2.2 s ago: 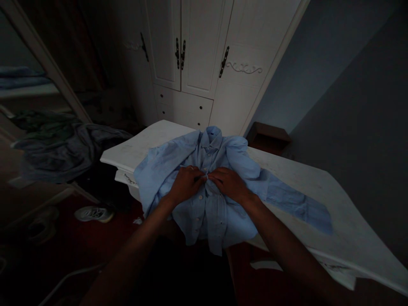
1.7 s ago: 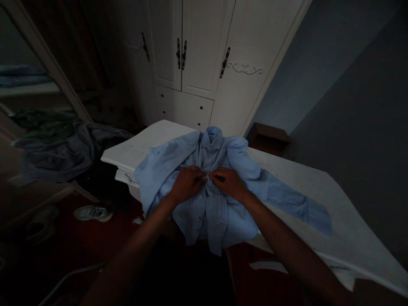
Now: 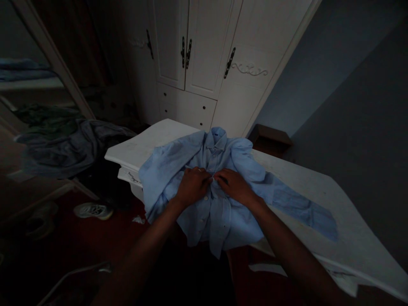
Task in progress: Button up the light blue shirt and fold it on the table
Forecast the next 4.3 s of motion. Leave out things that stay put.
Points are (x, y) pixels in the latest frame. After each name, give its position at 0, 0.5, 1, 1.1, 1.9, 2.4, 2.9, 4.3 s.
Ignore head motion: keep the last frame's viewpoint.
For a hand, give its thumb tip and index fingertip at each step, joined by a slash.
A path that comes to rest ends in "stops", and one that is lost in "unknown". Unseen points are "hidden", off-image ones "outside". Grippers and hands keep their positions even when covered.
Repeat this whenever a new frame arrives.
left hand: (212, 180)/(213, 181) (208, 178)/(213, 180) (212, 181)/(213, 179) (212, 181)/(214, 179) (212, 179)/(212, 177) (212, 179)/(211, 178) (207, 171)/(208, 172) (217, 170)/(222, 162)
right hand: (216, 178)/(213, 181) (214, 179)/(213, 180) (213, 178)/(210, 177) (213, 178)/(211, 178) (214, 179)/(213, 180) (215, 178)/(213, 179) (227, 173)/(227, 174) (221, 169)/(220, 165)

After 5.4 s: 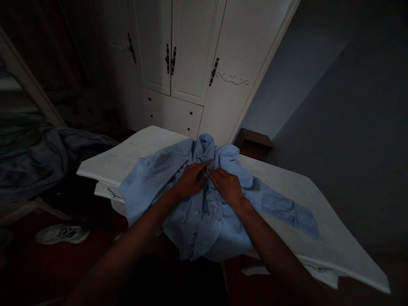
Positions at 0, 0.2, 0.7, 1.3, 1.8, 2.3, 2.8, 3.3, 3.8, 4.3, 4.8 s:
left hand: (204, 178)/(211, 164) (204, 177)/(210, 162) (207, 177)/(211, 163) (206, 176)/(210, 171) (208, 174)/(208, 174) (203, 174)/(209, 176) (202, 165)/(202, 166) (203, 173)/(202, 160) stops
right hand: (211, 175)/(208, 174) (211, 175)/(206, 171) (211, 174)/(211, 177) (213, 172)/(210, 173) (212, 172)/(209, 174) (211, 175)/(210, 176) (217, 171)/(215, 173) (215, 181)/(214, 180) (212, 167)/(213, 166) (203, 167)/(201, 163) (206, 165)/(204, 164)

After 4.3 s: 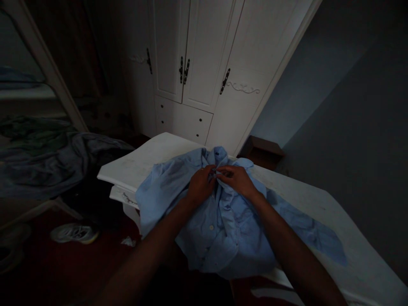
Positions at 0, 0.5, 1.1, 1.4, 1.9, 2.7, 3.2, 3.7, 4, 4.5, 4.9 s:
left hand: (214, 178)/(216, 167) (215, 179)/(218, 169) (214, 178)/(216, 171) (214, 178)/(215, 174) (213, 178)/(214, 179) stops
right hand: (216, 175)/(214, 172) (220, 174)/(218, 172) (219, 176)/(213, 170) (220, 175)/(212, 170) (219, 174)/(215, 171) (222, 177)/(221, 172) (220, 178)/(220, 173) (218, 174)/(216, 175) (218, 175)/(216, 176) (216, 177)/(214, 178) (215, 179)/(213, 181)

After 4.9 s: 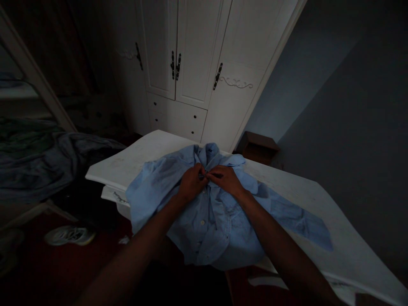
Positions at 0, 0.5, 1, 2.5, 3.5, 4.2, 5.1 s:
left hand: (205, 177)/(204, 175) (205, 177)/(204, 175) (205, 178)/(205, 174) (206, 174)/(201, 171) (210, 174)/(212, 171) (206, 173)/(207, 170) (205, 172)/(204, 167)
right hand: (207, 175)/(206, 177) (207, 175)/(205, 177) (207, 175)/(206, 179) (209, 173)/(207, 173) (210, 172)/(211, 174) (209, 172)/(209, 172) (208, 171)/(205, 168)

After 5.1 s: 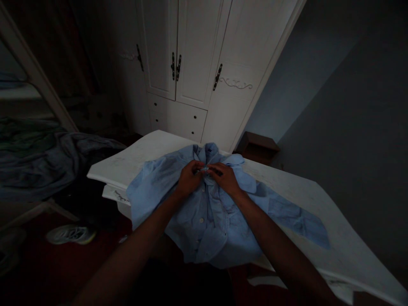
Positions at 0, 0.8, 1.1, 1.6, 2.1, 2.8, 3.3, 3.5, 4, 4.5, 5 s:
left hand: (204, 172)/(203, 167) (204, 172)/(205, 168) (195, 167)/(198, 163) (209, 172)/(204, 167) (206, 175)/(207, 172) (209, 175)/(206, 174) (215, 169)/(214, 167) stops
right hand: (207, 171)/(204, 168) (209, 174)/(207, 172) (214, 171)/(213, 169) (224, 170)/(222, 169) (207, 176)/(208, 174) (212, 171)/(210, 173) (219, 164)/(217, 166) (218, 162)/(216, 166) (214, 166)/(212, 168) stops

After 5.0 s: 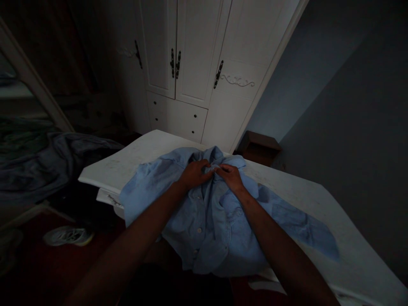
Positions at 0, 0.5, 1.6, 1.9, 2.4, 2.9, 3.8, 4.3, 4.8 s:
left hand: (214, 172)/(211, 168) (215, 172)/(212, 169) (209, 173)/(210, 170) (209, 174)/(206, 162) (208, 173)/(206, 163) (207, 172)/(205, 163) (207, 169)/(208, 166) (175, 146)/(174, 148) (172, 145)/(184, 148)
right hand: (215, 168)/(213, 170) (214, 169)/(213, 171) (212, 171)/(207, 167) (210, 174)/(206, 168) (210, 175)/(206, 170) (209, 173)/(206, 171) (223, 167)/(218, 170) (260, 161)/(260, 157) unknown

